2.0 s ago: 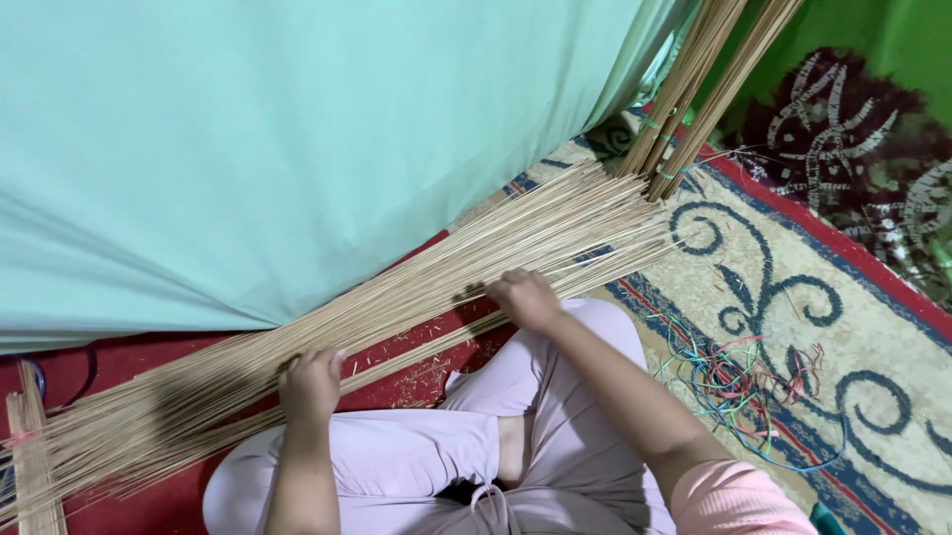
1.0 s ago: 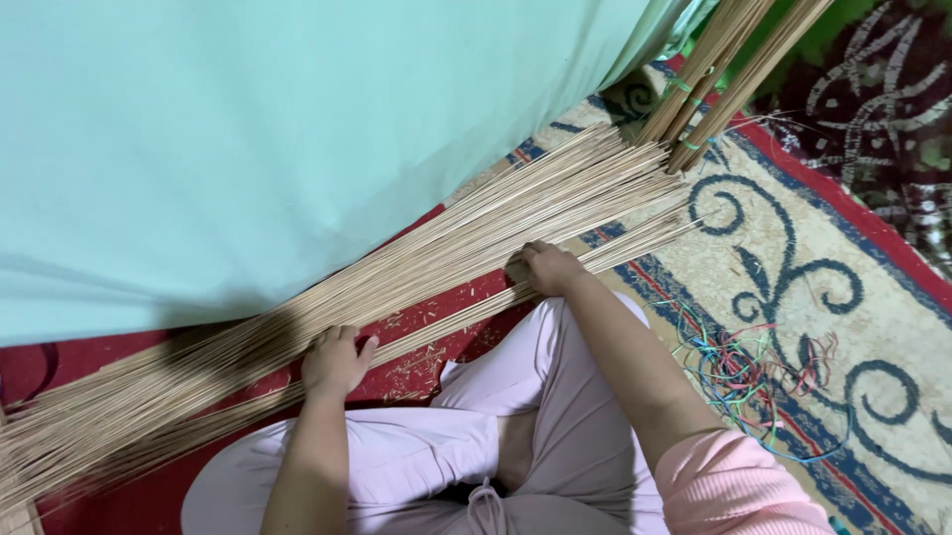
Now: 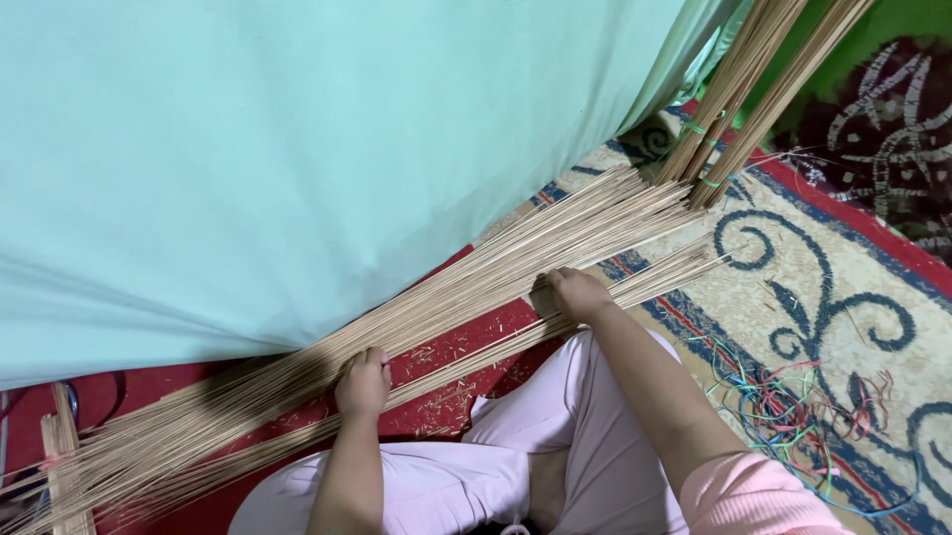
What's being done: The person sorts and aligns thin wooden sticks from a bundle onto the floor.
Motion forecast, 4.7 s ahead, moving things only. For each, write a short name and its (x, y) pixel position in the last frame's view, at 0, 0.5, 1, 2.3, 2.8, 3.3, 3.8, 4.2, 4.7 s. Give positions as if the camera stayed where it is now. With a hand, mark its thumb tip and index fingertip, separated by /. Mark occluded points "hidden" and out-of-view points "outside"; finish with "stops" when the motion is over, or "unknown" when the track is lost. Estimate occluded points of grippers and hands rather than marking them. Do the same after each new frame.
thin wooden stick: hidden hidden hidden (429, 367) (413, 400) stops
left hand: (388, 369)/(381, 363) (394, 361)/(385, 357) (391, 349)/(382, 346) (395, 387)/(388, 392) (406, 413)/(401, 409) (410, 412)/(406, 405) stops
right hand: (559, 295)/(552, 281) (548, 291)/(546, 284) (546, 290)/(547, 283) (494, 340)/(480, 327) (516, 357)/(508, 351) (510, 365)/(503, 360) stops

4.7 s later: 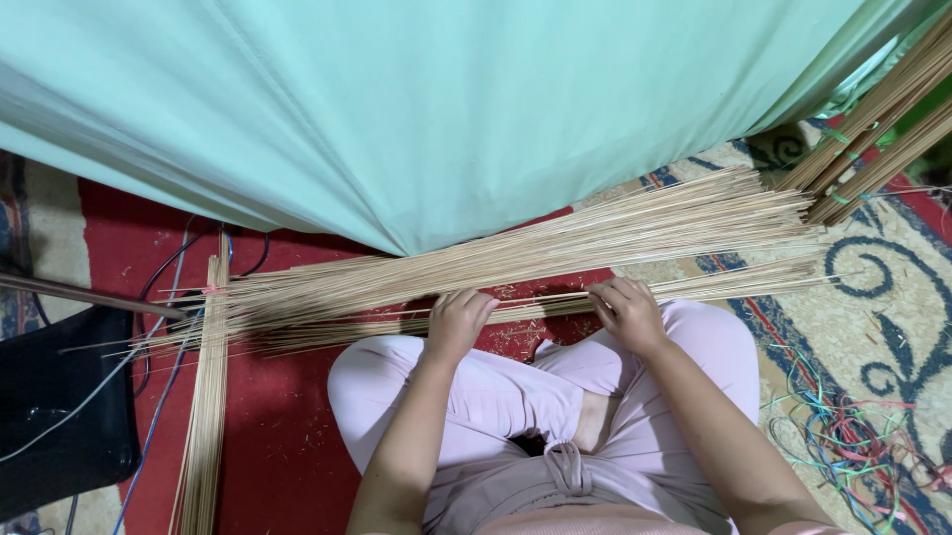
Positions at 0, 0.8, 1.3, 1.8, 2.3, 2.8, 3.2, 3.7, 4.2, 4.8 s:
right hand: (589, 297)/(588, 291) (589, 298)/(589, 292) (592, 297)/(590, 291) (590, 299)/(588, 292) (597, 298)/(593, 292) (593, 296)/(591, 288) (613, 279)/(606, 272) (604, 286)/(592, 279) stops

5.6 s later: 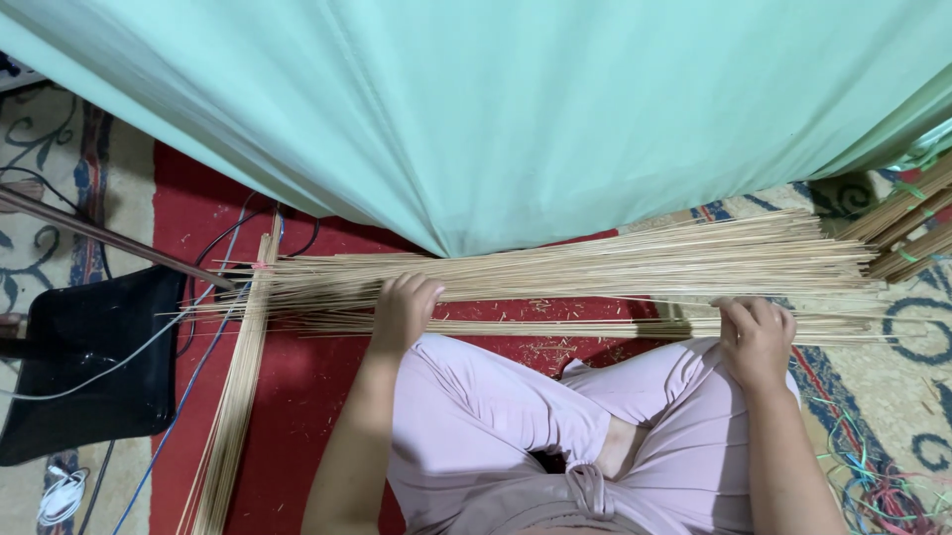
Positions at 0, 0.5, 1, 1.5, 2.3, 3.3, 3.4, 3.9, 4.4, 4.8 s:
thin wooden stick: (538, 294) (540, 295) (558, 312) hidden hidden hidden hidden hidden hidden hidden
left hand: (441, 290)/(442, 288) (370, 301)/(371, 298) (506, 316)/(503, 315) (489, 325)/(494, 328) (528, 303)/(530, 303) (529, 297)/(531, 296) (528, 295)/(531, 294) (528, 296)/(526, 296) (516, 308)/(512, 304) (491, 324)/(492, 323)
right hand: (727, 314)/(714, 302) (747, 322)/(740, 312) (641, 315)/(637, 313) (645, 322)/(641, 322) (637, 303)/(630, 298) (652, 301)/(651, 297) (651, 301)/(651, 298) (651, 303)/(651, 300) (644, 308)/(642, 301) (644, 329)/(636, 320)

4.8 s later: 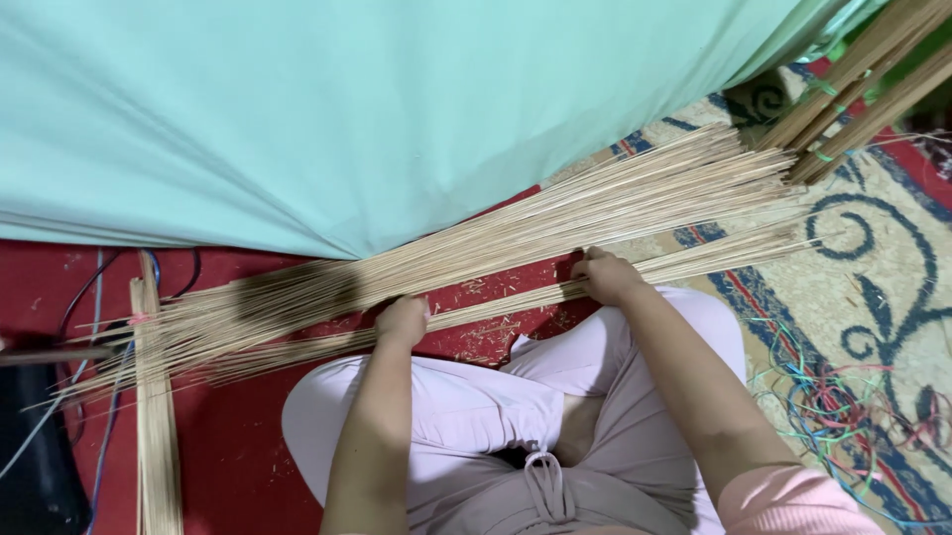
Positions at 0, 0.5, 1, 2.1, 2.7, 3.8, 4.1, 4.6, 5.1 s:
thin wooden stick: hidden hidden hidden (479, 246) (482, 259) (476, 287) (477, 287) (469, 295) (457, 297)
left hand: (424, 320)/(426, 316) (429, 289)/(425, 284) (432, 281)/(426, 274) (429, 265)/(420, 262) (444, 277)/(429, 275) (396, 312)/(395, 316) (363, 320)/(366, 323) (425, 315)/(416, 314) (422, 315)/(414, 312)
right hand: (583, 287)/(574, 277) (594, 258)/(590, 251) (582, 246)/(579, 237) (577, 231)/(574, 224) (565, 239)/(554, 232) (589, 266)/(589, 248) (637, 249)/(637, 237) (621, 259)/(610, 246) (631, 251)/(627, 245)

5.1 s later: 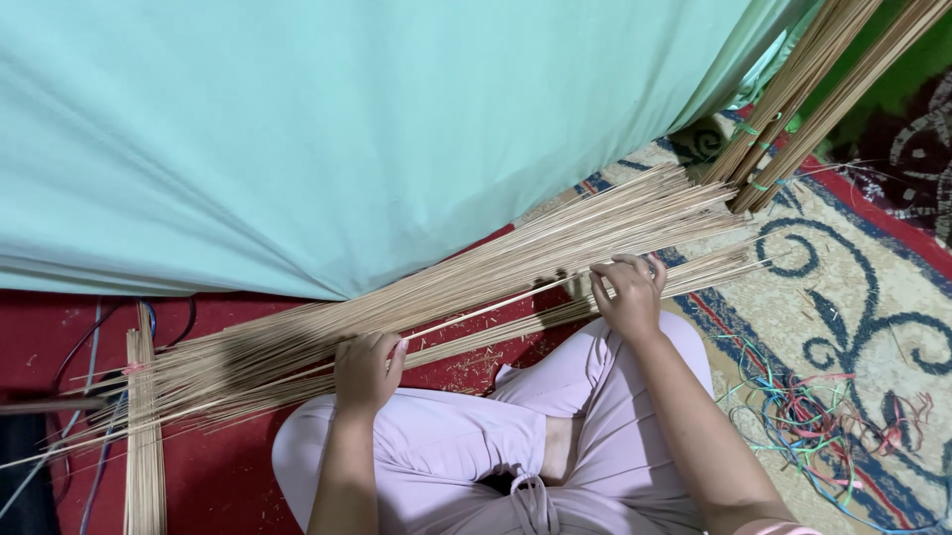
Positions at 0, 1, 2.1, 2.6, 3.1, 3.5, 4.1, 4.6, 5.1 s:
left hand: (407, 344)/(399, 342) (416, 342)/(406, 344) (429, 344)/(425, 343) stops
right hand: (595, 275)/(591, 269) (578, 283)/(575, 278) (589, 284)/(583, 281) (593, 283)/(591, 270) (569, 293)/(565, 292) (569, 295)/(568, 293) (594, 272)/(600, 274) (576, 300)/(566, 295) (571, 308)/(562, 296)

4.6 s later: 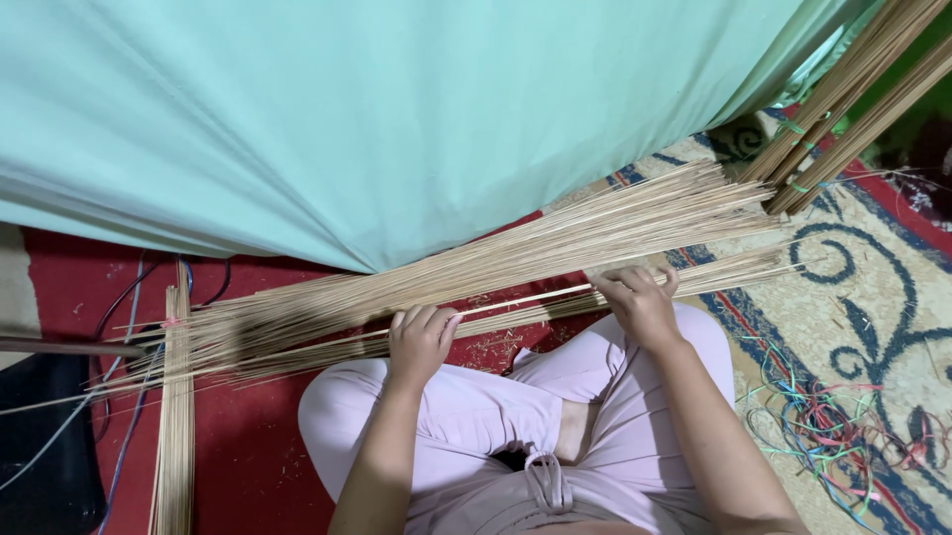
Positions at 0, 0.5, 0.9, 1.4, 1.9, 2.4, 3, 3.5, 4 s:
thin wooden stick: (467, 312) (464, 312) (476, 315) (488, 317) (495, 311) (499, 317) (507, 306) (513, 302) (516, 304)
right hand: (603, 288)/(593, 281) (596, 295)/(589, 283) (633, 301)/(630, 287) (556, 306)/(549, 301) (596, 296)/(599, 291) (566, 311)/(564, 310) (586, 299)/(575, 292) (606, 291)/(593, 283) (615, 292)/(606, 282)

